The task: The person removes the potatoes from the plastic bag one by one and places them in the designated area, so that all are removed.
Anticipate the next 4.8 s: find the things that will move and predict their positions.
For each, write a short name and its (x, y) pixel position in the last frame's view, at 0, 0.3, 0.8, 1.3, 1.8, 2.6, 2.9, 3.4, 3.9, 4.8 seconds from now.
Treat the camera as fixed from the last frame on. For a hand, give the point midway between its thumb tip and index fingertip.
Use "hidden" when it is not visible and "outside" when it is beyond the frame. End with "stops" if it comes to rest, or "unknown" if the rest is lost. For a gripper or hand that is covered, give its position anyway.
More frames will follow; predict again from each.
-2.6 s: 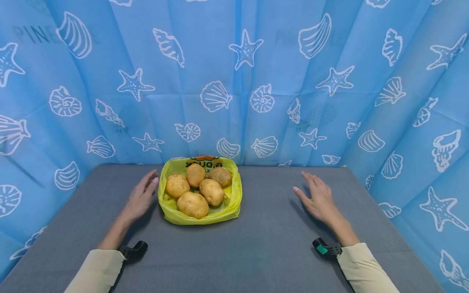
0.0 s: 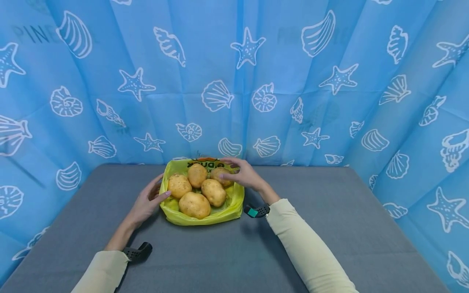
brownish round potato: (222, 177) (222, 176) (221, 176) (223, 174) (241, 168) (258, 176) stops
right hand: (225, 167) (227, 171) (227, 172) (228, 171) (246, 167) (263, 175) stops

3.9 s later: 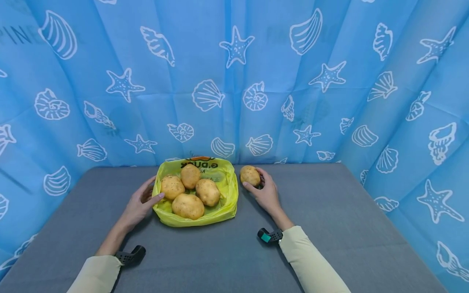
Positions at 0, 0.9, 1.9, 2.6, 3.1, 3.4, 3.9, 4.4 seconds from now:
yellow oval potato: (207, 192) (207, 192) (207, 192) (207, 192) (207, 192) (207, 192) (208, 191) (220, 173)
right hand: (255, 175) (254, 176) (246, 167) (218, 178) (216, 185) (212, 189) (213, 190) (227, 171)

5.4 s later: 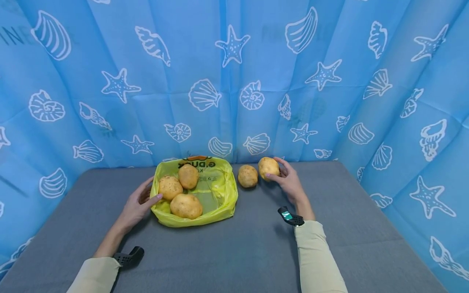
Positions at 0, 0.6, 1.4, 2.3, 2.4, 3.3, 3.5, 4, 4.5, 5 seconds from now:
right hand: (276, 165) (275, 170) (274, 172) (272, 171) (272, 171) (275, 165) (271, 162) (243, 166) (210, 181) (193, 196)

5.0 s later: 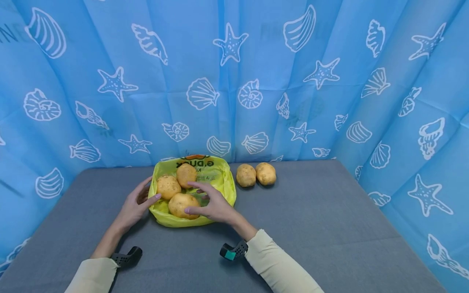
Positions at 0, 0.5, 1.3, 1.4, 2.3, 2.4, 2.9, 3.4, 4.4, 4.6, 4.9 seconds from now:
large yellow potato: (184, 206) (184, 205) (186, 201) (189, 198) (245, 155) (253, 153) (284, 160) (286, 170) stops
right hand: (191, 196) (187, 201) (188, 199) (189, 195) (249, 153) (258, 151) (288, 155) (292, 166) stops

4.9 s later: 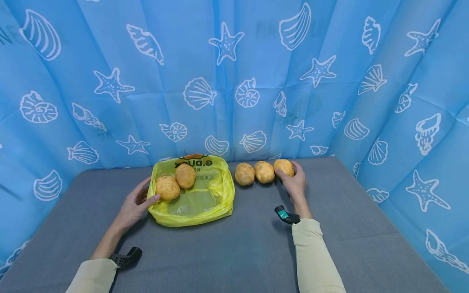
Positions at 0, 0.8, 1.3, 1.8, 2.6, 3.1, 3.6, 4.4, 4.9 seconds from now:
right hand: (290, 165) (290, 166) (291, 165) (288, 155) (236, 159) (211, 167) (191, 167) (186, 170) (187, 171)

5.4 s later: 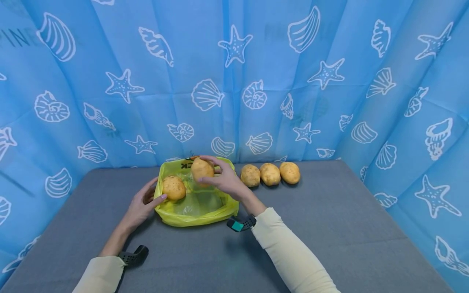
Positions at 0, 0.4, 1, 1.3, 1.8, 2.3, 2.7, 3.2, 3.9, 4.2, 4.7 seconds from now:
small golden potato: (202, 171) (230, 167) (277, 158) (292, 157) (309, 164) (311, 170) stops
right hand: (203, 168) (233, 163) (281, 153) (297, 152) (315, 159) (318, 166) stops

